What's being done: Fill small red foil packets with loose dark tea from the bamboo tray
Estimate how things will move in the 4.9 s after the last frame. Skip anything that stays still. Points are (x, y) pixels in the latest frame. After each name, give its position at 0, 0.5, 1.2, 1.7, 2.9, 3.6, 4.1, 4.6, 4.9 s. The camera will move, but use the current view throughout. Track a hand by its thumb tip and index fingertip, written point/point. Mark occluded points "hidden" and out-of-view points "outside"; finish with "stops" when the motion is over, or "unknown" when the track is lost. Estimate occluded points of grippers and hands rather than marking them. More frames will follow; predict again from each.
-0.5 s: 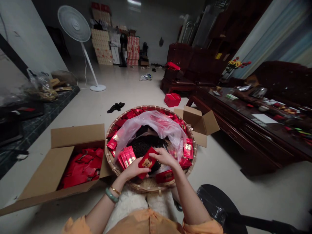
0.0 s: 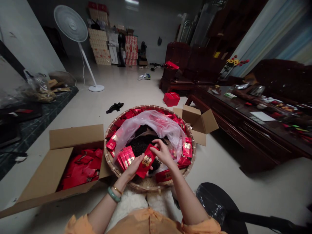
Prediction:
red foil packet with gold label: (147, 161) (148, 167) (144, 162) (144, 167) (143, 167) (143, 170) (143, 170) (143, 166) (142, 164)
black corded handheld heat sealer: (169, 157) (169, 157) (160, 150) (156, 153) (155, 153) (154, 154) (153, 154) (155, 152) (163, 151)
left hand: (145, 154)/(150, 160) (150, 158)/(152, 163) (144, 154)/(150, 161) (145, 156)/(151, 163) (145, 153)/(149, 153) (149, 151)/(150, 152) (149, 151)/(150, 152) (151, 157)/(150, 156) (146, 150)/(146, 152)
right hand: (150, 148)/(150, 145) (153, 145)/(155, 152) (160, 149)/(158, 146) (155, 154)/(154, 155) (153, 155)/(152, 157) (150, 154)/(151, 156) (150, 155)/(151, 157) (154, 150)/(153, 155) (161, 150)/(164, 152)

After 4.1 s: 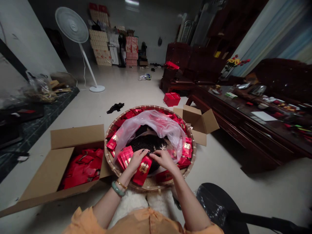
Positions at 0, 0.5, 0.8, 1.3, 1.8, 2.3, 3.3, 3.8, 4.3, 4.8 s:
red foil packet with gold label: (143, 170) (143, 166) (142, 164) (148, 166) (146, 159) (184, 135) hidden hidden hidden hidden
red foil packet with gold label: hidden hidden hidden hidden hidden hidden (130, 163) (144, 159) (145, 161) (144, 157)
black corded handheld heat sealer: (153, 154) (155, 151) (163, 151) (168, 159) stops
left hand: (149, 151)/(150, 152) (151, 157)/(150, 156) (146, 150)/(146, 152) (146, 151)/(146, 155) (142, 152)/(151, 157) (136, 160)/(135, 152) (130, 154)/(129, 150) (144, 162)/(143, 154) (146, 164)/(147, 157) (142, 161)/(143, 156)
right hand: (150, 154)/(151, 157) (154, 150)/(153, 155) (161, 150)/(164, 152) (150, 152)/(149, 152) (156, 148)/(156, 148) (180, 138)/(183, 137) (138, 169)/(139, 161) (152, 152)/(153, 145) (151, 153)/(150, 153) (148, 159)/(147, 159)

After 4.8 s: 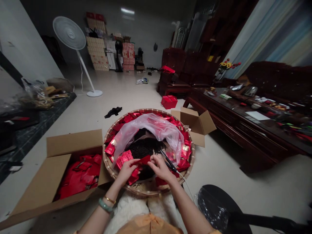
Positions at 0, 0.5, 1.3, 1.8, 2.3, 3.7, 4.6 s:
red foil packet with gold label: (143, 161) (144, 161) (149, 168) (147, 169) (135, 158) stops
left hand: (141, 165)/(142, 160) (137, 155)/(137, 159) (145, 172)/(149, 160) (143, 173)/(147, 161) (137, 160)/(135, 152) stops
right hand: (148, 163)/(147, 163) (150, 164)/(145, 160) (152, 163)/(146, 166) (153, 158)/(145, 166) (148, 174)/(151, 155) (154, 155)/(151, 152) (156, 150)/(154, 148)

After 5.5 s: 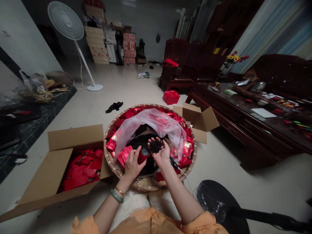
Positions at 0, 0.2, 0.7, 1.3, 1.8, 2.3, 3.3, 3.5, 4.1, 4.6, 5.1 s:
left hand: (144, 158)/(141, 147) (145, 159)/(144, 150) (145, 159)/(144, 150) (145, 159)/(143, 149) (145, 159)/(143, 150) (145, 159)/(144, 150) (146, 160)/(146, 151) (146, 159)/(145, 150) (145, 159)/(144, 151) (144, 158)/(139, 151) (143, 159)/(140, 151)
right hand: (162, 141)/(159, 138) (162, 140)/(158, 138) (161, 139)/(156, 138) (160, 140)/(153, 140) (158, 139)/(150, 140) (156, 138)/(148, 142) (160, 138)/(153, 139) (160, 138)/(152, 139) (160, 136)/(152, 137) (147, 153)/(145, 146) (145, 153)/(141, 147)

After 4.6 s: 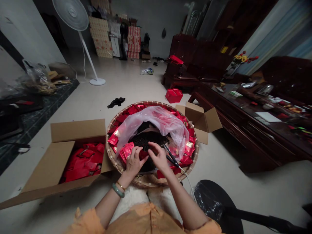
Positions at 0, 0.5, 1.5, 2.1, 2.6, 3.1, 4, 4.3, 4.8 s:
red foil packet with gold label: (143, 154) (144, 154) (143, 155) (144, 156) (148, 156) (146, 158) (147, 160) (150, 163) (150, 166)
left hand: (146, 155)/(142, 148) (145, 155)/(142, 148) (146, 155)/(140, 146) (144, 156)/(141, 147) (148, 164)/(145, 157) (149, 161)/(149, 162) (145, 155)/(149, 161) (151, 157)/(152, 163) (151, 158)/(151, 165)
right hand: (150, 150)/(148, 143) (148, 150)/(144, 144) (148, 154)/(145, 150) (144, 157)/(143, 153) (151, 150)/(150, 153) (149, 156)/(149, 158) (152, 150)/(151, 152) (148, 149)/(152, 151) (148, 146)/(155, 154)

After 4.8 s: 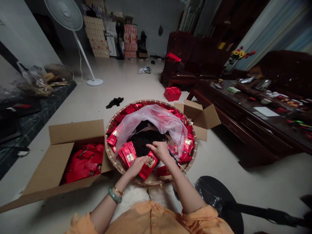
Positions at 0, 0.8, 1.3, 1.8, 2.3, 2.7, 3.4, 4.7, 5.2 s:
red foil packet with gold label: (149, 164) (144, 159) (146, 164) (146, 164) (146, 164) (146, 164) (146, 163) (147, 157) (151, 164)
black corded handheld heat sealer: (173, 157) (166, 144) (157, 151) (157, 151) (158, 151) (158, 151) (158, 150) (164, 149) (176, 159)
left hand: (150, 157)/(150, 163) (143, 148)/(151, 159) (145, 150)/(153, 158) (145, 149)/(153, 161) (145, 151)/(153, 161) (144, 151)/(151, 160) (146, 151)/(152, 159) (143, 153)/(148, 154) (150, 158)/(154, 160)
right hand: (146, 145)/(154, 153) (162, 145)/(164, 140) (150, 149)/(151, 151) (151, 148)/(153, 152) (152, 148)/(156, 152) (153, 148)/(155, 152) (153, 148)/(156, 150) (165, 144)/(167, 147) (157, 147)/(158, 152)

